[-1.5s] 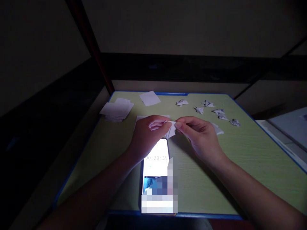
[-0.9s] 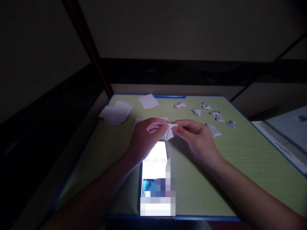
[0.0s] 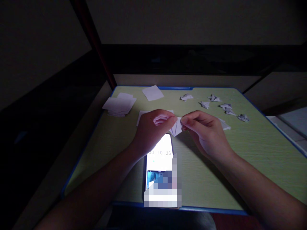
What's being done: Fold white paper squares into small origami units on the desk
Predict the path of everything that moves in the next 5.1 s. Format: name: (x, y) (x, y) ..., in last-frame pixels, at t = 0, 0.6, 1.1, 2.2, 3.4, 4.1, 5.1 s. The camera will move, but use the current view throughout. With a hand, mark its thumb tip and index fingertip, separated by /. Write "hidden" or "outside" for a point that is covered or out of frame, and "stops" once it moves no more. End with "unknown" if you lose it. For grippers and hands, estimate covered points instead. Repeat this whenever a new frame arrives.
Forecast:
white folded origami paper: (176, 126) (175, 129) (175, 127) (175, 126) (179, 117) (179, 120) (178, 125)
left hand: (175, 121)/(174, 121) (174, 123)/(174, 124) (174, 121)/(173, 122) (172, 120)/(172, 122) (178, 125)/(178, 118) (171, 124)/(180, 116) (177, 130)/(175, 126)
right hand: (182, 121)/(184, 122) (178, 124)/(179, 125) (178, 122)/(179, 123) (180, 120)/(181, 121) (180, 122)/(178, 112) (186, 114)/(183, 125) (181, 119)/(175, 120)

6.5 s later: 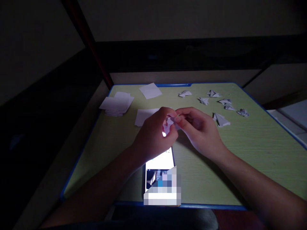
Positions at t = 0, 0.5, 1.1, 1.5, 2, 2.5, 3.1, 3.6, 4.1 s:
white folded origami paper: (171, 122) (172, 124) (176, 125) (170, 127) (173, 125) (172, 124) (173, 121) (173, 123) (173, 124)
left hand: (171, 128)/(175, 120) (170, 127)/(177, 122) (170, 124)/(182, 124) (172, 126)/(179, 125) (175, 128)/(178, 125) (176, 129)/(177, 125) (178, 129)/(178, 113) (180, 131)/(180, 115) (177, 130)/(180, 120)
right hand: (174, 119)/(172, 116) (177, 123)/(174, 116) (179, 124)/(175, 114) (178, 124)/(175, 114) (180, 118)/(177, 118) (178, 122)/(177, 115) (178, 122)/(176, 113) (179, 123)/(181, 121) (180, 126)/(182, 125)

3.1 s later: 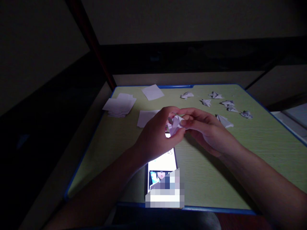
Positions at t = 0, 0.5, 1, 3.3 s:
left hand: (180, 130)/(181, 114) (182, 132)/(182, 117) (180, 131)/(183, 121) unknown
right hand: (181, 123)/(179, 114) (181, 125)/(184, 123) (182, 128)/(184, 127) (185, 115)/(185, 119)

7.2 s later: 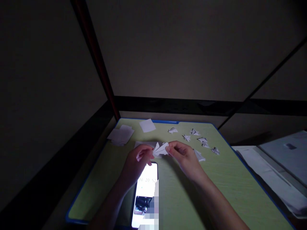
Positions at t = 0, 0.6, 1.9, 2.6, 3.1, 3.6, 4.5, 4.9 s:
white folded origami paper: (161, 149) (157, 141) stops
left hand: (153, 153)/(154, 154) (152, 140)/(152, 147) (151, 145)/(150, 148) (152, 144)/(150, 146) (152, 144)/(149, 147) (155, 146)/(155, 148) (152, 144)/(153, 147) (152, 143)/(152, 148)
right hand: (165, 147)/(166, 152) (158, 139)/(161, 145) (156, 146)/(159, 146) (157, 144)/(160, 147) stops

